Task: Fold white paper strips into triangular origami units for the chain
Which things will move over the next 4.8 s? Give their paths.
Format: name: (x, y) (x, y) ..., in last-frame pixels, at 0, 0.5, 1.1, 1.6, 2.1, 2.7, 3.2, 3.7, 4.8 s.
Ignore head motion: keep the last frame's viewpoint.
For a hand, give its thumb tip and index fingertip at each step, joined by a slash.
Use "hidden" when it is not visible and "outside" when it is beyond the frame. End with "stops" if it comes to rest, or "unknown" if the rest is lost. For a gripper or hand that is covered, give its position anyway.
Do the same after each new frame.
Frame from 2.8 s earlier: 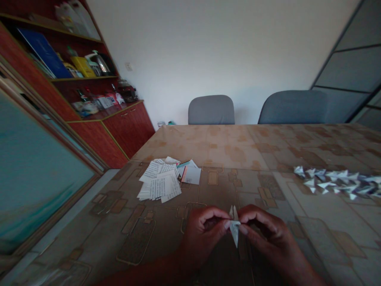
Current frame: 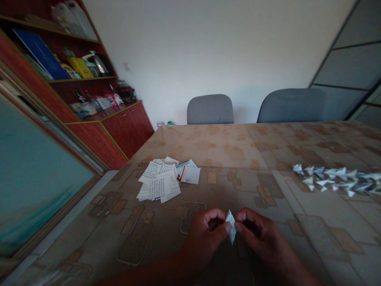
small white folded origami paper: (231, 226) (233, 230) (234, 229) (234, 234) (234, 229) (233, 230) (230, 219) (238, 208) (234, 226)
left hand: (233, 225)/(233, 231) (233, 231)/(231, 236) (234, 229)/(232, 235) (235, 231)/(230, 238) (235, 232)/(232, 236) (232, 231)/(230, 237) (231, 219)/(230, 223) (231, 215)/(229, 215) (231, 222)/(227, 212)
right hand: (232, 224)/(239, 234) (235, 224)/(239, 235) (237, 220)/(236, 229) (236, 225)/(235, 233) (236, 221)/(239, 233) (233, 227)/(237, 237) (234, 221)/(236, 228) (241, 213)/(245, 223) (240, 226)/(236, 231)

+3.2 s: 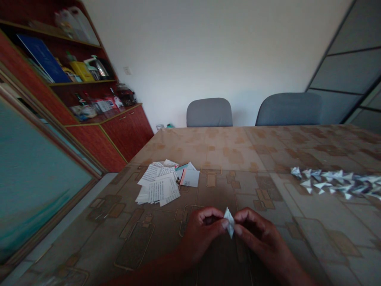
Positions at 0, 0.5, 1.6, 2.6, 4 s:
small white folded origami paper: (229, 222) (237, 211) (233, 229) (235, 231) (230, 223)
left hand: (230, 222)/(229, 226) (230, 218)/(228, 218) (230, 225)/(226, 215) (233, 234)/(236, 235) (232, 229)/(221, 226)
right hand: (233, 224)/(235, 231) (240, 216)/(244, 226) (239, 229)/(235, 234) (245, 232)/(237, 237) (234, 226)/(235, 224)

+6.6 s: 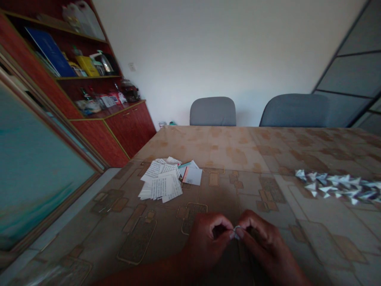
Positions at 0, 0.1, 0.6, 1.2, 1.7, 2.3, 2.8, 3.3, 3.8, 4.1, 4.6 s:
small white folded origami paper: (236, 233) (236, 233) (235, 223) (238, 232) (237, 233) stops
left hand: (232, 233)/(233, 239) (232, 232)/(234, 238) (235, 225)/(231, 225) (235, 229)/(237, 224) (235, 230)/(239, 227) (231, 228)/(234, 229) (231, 229)/(235, 231) (232, 227)/(232, 229) (235, 225)/(232, 228) (235, 227)/(232, 228) (229, 231)/(231, 229)
right hand: (237, 227)/(240, 240) (237, 226)/(241, 240) (236, 226)/(235, 236) (239, 232)/(235, 241) stops

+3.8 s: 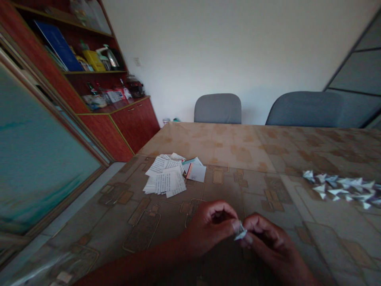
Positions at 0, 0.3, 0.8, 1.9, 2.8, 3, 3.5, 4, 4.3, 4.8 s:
left hand: (240, 223)/(236, 226) (239, 225)/(236, 226) (233, 228)/(236, 227) (242, 221)/(239, 224) (238, 221)/(235, 223) (235, 221)/(236, 222) (238, 224)/(234, 222) (240, 229)/(239, 227) stops

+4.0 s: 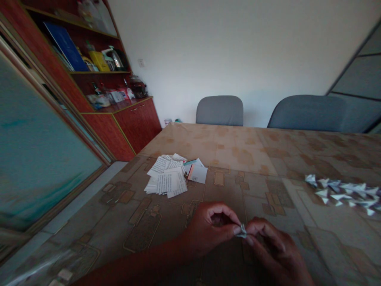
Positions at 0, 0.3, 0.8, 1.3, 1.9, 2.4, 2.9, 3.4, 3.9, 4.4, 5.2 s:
left hand: (241, 232)/(240, 230) (241, 232)/(239, 230) (240, 232)/(234, 226) (243, 230)/(240, 227) (245, 230)/(242, 230) (243, 229)/(240, 228) (238, 221)/(239, 216) (239, 227)/(242, 228) (237, 226)/(241, 229) (241, 225)/(238, 226) (247, 238)/(241, 226)
right hand: (247, 237)/(248, 246) (247, 239)/(248, 248) (247, 238)/(248, 250) (247, 238)/(247, 247) (245, 239)/(246, 248) (246, 234)/(246, 246) (248, 233)/(247, 241) (247, 236)/(246, 244) (244, 237)/(244, 245) (244, 235)/(244, 245) (246, 228)/(244, 234)

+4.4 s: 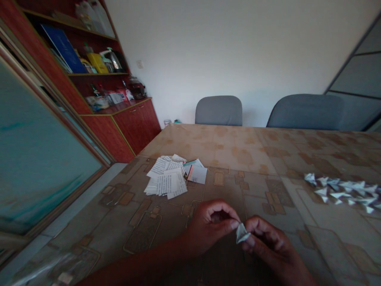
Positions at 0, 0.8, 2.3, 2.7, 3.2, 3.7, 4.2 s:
small white folded origami paper: (242, 234) (244, 225) (242, 229) (242, 228) (242, 225) stops
left hand: (241, 225)/(238, 226) (247, 238)/(241, 226) (239, 227)/(242, 230) (240, 227)/(243, 233) (246, 238)/(244, 228) (239, 233)/(240, 217) (239, 232)/(238, 218)
right hand: (244, 235)/(245, 245) (246, 227)/(244, 234) (243, 233)/(244, 242) (244, 233)/(244, 241) (244, 229)/(244, 237) (248, 228)/(247, 235) (248, 228)/(247, 234)

